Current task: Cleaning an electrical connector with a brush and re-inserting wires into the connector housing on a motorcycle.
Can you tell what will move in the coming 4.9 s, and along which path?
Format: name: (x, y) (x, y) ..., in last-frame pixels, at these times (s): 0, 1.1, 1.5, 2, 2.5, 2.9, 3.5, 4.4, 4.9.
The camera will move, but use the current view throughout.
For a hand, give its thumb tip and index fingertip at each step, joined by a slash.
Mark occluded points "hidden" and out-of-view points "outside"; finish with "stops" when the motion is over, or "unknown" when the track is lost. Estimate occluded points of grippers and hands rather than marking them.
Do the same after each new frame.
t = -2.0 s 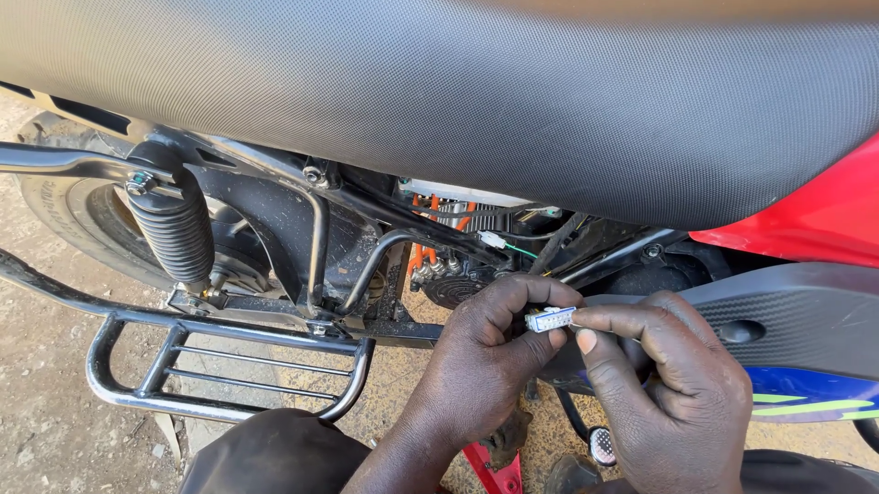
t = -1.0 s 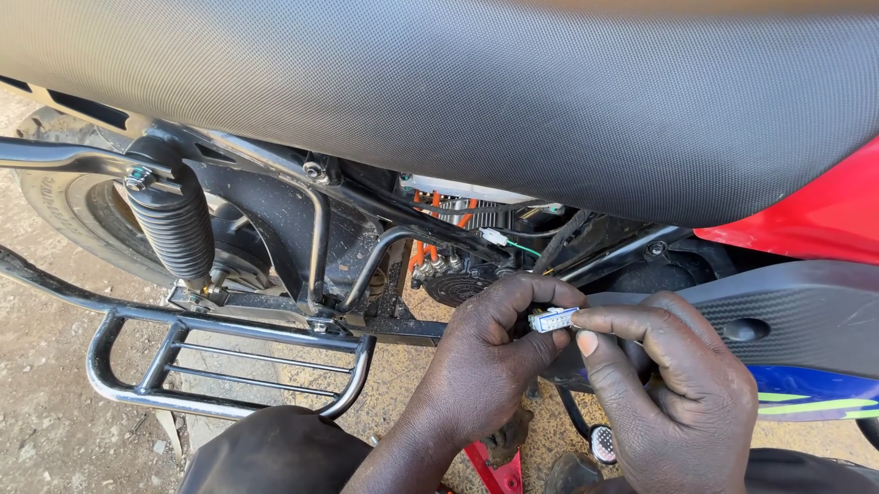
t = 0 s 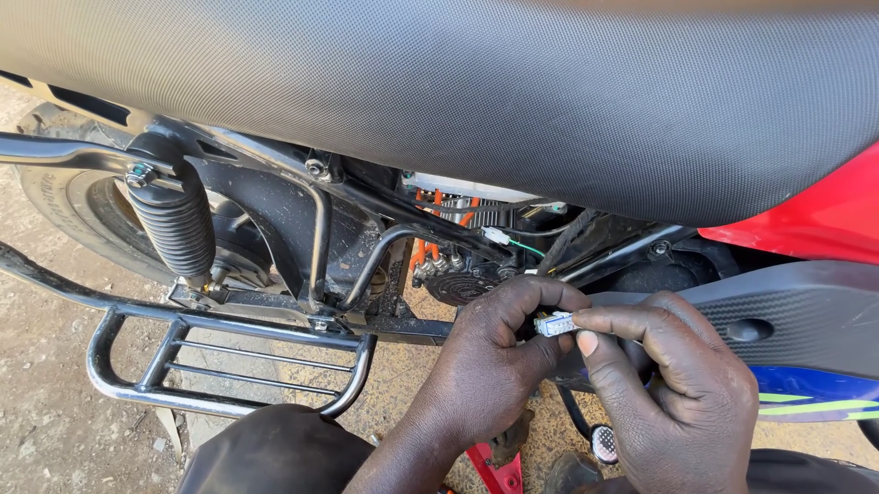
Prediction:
white and blue multi-pin connector: (556, 324) (553, 323) (550, 322) (552, 318) (549, 305) (554, 311) (580, 325) stops
left hand: (575, 339)/(587, 307) (568, 340)/(585, 307) (576, 338)/(583, 310) (563, 336)/(580, 305) (558, 322)/(566, 276) (557, 329)/(580, 294) (596, 342)/(612, 306) stops
right hand: (586, 331)/(578, 318) (580, 332)/(568, 320) (574, 335)/(559, 320) (573, 336)/(558, 326) (567, 342)/(553, 331) (564, 343)/(553, 330) (618, 330)/(611, 312) (606, 335)/(595, 319) (606, 334)/(599, 319)

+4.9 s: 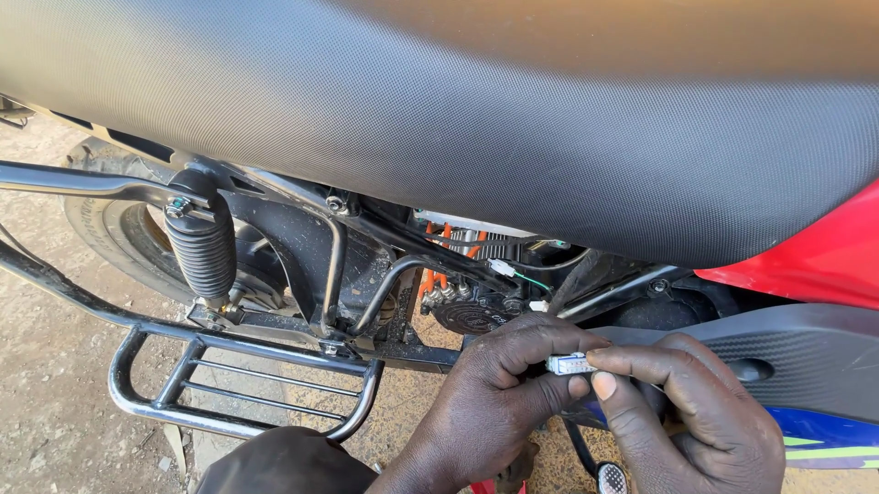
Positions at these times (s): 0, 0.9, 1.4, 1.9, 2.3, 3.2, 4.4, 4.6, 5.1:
white and blue multi-pin connector: (570, 364) (566, 362) (538, 361) (532, 361) (535, 365) (535, 361) (533, 360) (534, 361) (533, 353)
thin bent metal wire: hidden hidden (612, 353) (619, 358) (619, 364) (590, 362) (593, 363) (593, 366) (625, 348)
left hand: (591, 380)/(605, 344) (591, 378)/(603, 342) (583, 376)/(594, 353) (581, 361)/(585, 360) (582, 366)/(584, 366) (578, 365)/(583, 365) (573, 367)/(578, 365) (572, 370)/(579, 367) (576, 361)/(576, 341)
right hand: (598, 370)/(591, 356) (593, 372)/(586, 359) (630, 356)/(617, 345) (603, 357)/(591, 360) (606, 359)/(600, 378) (601, 347)/(603, 392) (605, 345)/(618, 389) (604, 344)/(614, 390) (646, 329)/(651, 373)

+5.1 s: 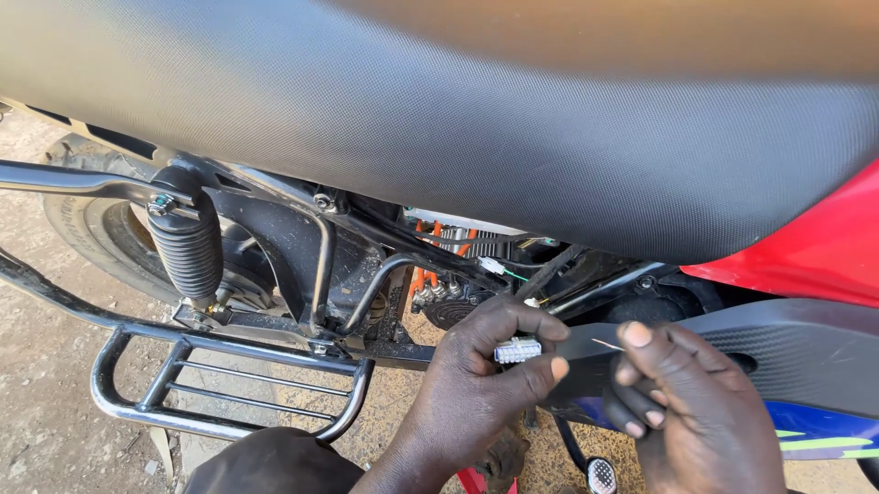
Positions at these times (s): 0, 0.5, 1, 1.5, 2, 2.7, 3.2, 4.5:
thin bent metal wire: (610, 346) (600, 348) (590, 351) (622, 332) (605, 347) (589, 353) stops
left hand: (560, 359)/(561, 339) (572, 368)/(572, 353) (559, 348)/(559, 355) (540, 347)/(543, 353) (549, 374)/(559, 333) (554, 349)/(553, 352) (557, 351)/(556, 355) (544, 365)/(549, 359)
right hand: (630, 326)/(635, 370) (581, 342)/(589, 385) (575, 357)/(571, 343) (635, 343)/(626, 332) (597, 352)/(593, 343) (570, 358)/(567, 340) (575, 352)/(577, 351) (576, 354)/(574, 351)

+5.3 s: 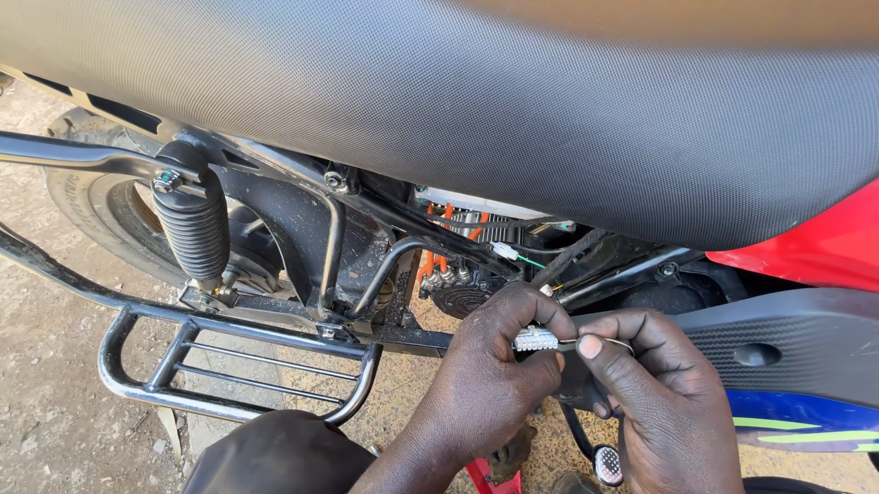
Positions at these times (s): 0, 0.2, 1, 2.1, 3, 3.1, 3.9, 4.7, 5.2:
thin bent metal wire: (604, 339) (604, 339) (600, 344) (598, 347) (597, 347) stops
left hand: (559, 357)/(566, 341) (554, 360)/(565, 341) (560, 362)/(565, 349) (561, 365)/(565, 350) (560, 367)/(563, 351) (558, 365)/(563, 351) (551, 371)/(560, 351) stops
right hand: (585, 338)/(587, 333) (584, 339)/(588, 334) (576, 347)/(587, 343) (573, 350)/(588, 348) (572, 349)/(587, 348) (573, 350)/(586, 349) (572, 354)/(583, 352) stops

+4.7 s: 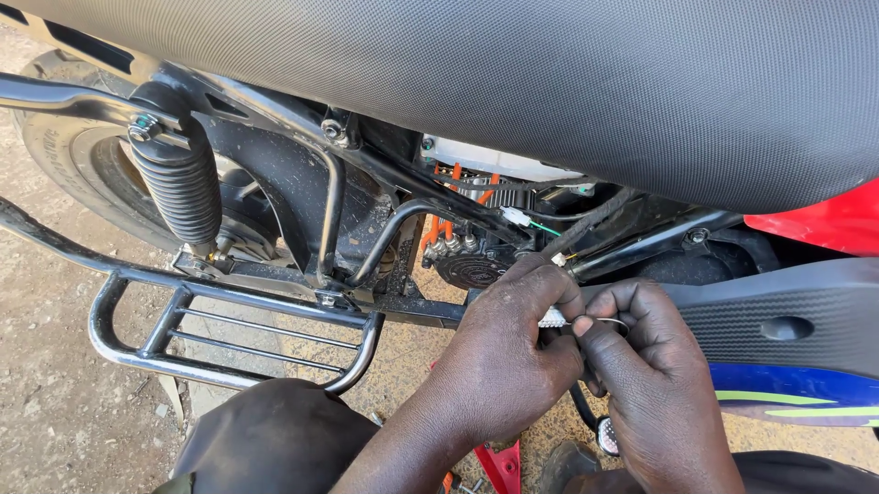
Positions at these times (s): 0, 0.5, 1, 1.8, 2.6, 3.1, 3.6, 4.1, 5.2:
white and blue multi-pin connector: (552, 318) (552, 317) (569, 321) (594, 317) (584, 313) (572, 303) (566, 298) (579, 304) (569, 298)
thin bent metal wire: (606, 320) (606, 318) (637, 323) (662, 313) (627, 305) (648, 300) (657, 312) (642, 309) (649, 308)
left hand: (559, 342)/(571, 327) (562, 342)/(574, 326) (580, 342)/(601, 328) (618, 331)/(618, 307) (610, 328)/(606, 301) (601, 320)/(590, 295) (596, 314)/(587, 291) (608, 319)/(596, 298) (619, 326)/(610, 294)
right hand: (581, 325)/(595, 324) (584, 328)/(595, 325) (609, 329)/(619, 329) (637, 312)/(635, 314) (651, 302)/(639, 305) (660, 292)/(622, 263) (667, 296)/(639, 268) (652, 310)/(615, 266) (632, 313)/(626, 299)

